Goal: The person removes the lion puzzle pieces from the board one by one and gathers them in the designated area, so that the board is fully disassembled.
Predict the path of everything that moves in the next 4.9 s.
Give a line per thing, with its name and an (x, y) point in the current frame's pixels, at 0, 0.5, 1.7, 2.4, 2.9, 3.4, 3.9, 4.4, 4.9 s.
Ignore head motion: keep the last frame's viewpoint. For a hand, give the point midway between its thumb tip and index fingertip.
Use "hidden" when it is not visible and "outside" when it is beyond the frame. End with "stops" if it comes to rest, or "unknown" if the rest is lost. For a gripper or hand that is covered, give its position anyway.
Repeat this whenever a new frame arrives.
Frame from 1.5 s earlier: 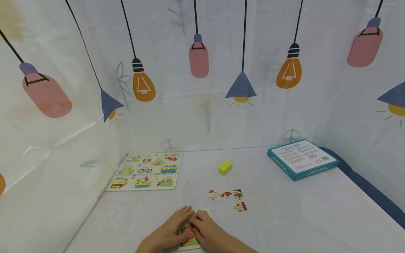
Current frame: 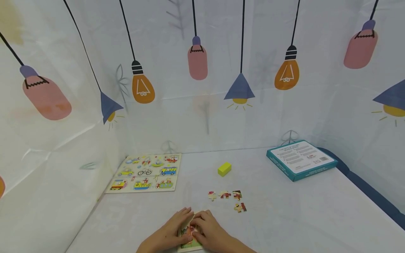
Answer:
lion face puzzle piece: (193, 229) (195, 228) (204, 219) (212, 211) (221, 210) (224, 208) stops
right hand: (190, 233) (190, 233) (204, 216) (211, 210) (219, 207) (224, 205) (226, 204) (226, 204) (222, 207)

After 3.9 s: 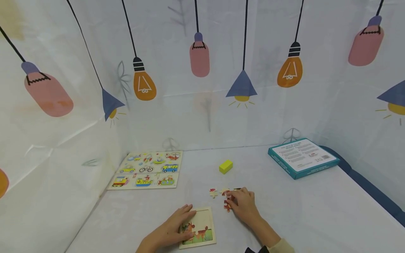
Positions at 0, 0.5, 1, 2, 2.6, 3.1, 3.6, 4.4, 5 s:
right hand: (227, 202) (228, 201) (224, 205) (198, 228) (190, 226) (184, 227) (183, 230) (182, 232) (187, 225)

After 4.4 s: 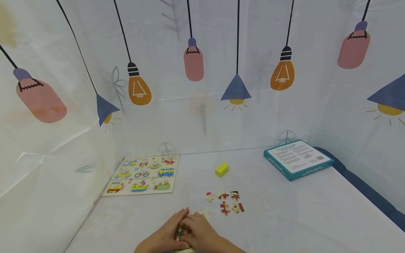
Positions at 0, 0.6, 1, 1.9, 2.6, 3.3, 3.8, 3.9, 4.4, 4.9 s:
green and brown lion tail puzzle piece: (183, 231) (184, 228) (188, 225) (202, 210) (209, 208) stops
right hand: (178, 238) (183, 230) (187, 225) (204, 210) (210, 207) (209, 210) (208, 210) (206, 211) (200, 219) (194, 230)

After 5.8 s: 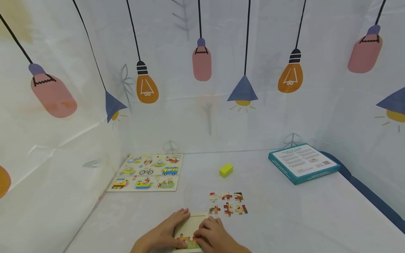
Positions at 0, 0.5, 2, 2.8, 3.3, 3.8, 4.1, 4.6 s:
green and red corner puzzle piece: (203, 241) (204, 241) (203, 241) (207, 238) (219, 232) (233, 227) (241, 228) (245, 227)
right hand: (194, 244) (200, 242) (202, 240) (209, 236) (220, 229) (233, 225) (240, 224) (244, 223)

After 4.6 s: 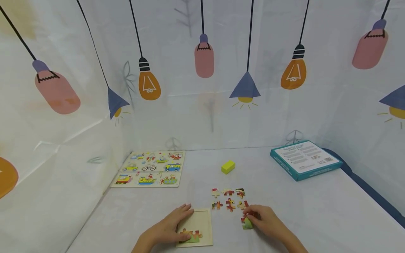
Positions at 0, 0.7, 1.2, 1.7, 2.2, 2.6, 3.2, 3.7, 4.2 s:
right hand: (246, 218) (246, 227) (244, 224) (237, 224) (221, 231) (205, 233) (188, 239) (180, 243) (186, 241)

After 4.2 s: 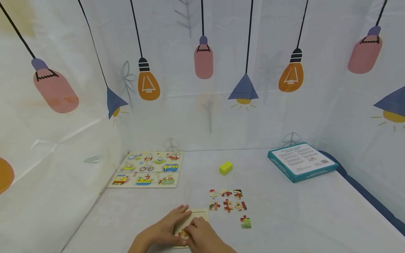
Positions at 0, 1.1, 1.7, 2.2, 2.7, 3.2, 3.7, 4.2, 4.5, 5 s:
green and orange edge puzzle piece: (187, 238) (191, 237) (191, 237) (199, 231) (213, 222) (223, 216) (228, 219) stops
right hand: (184, 241) (191, 242) (188, 240) (198, 232) (213, 222) (223, 217) (228, 219) stops

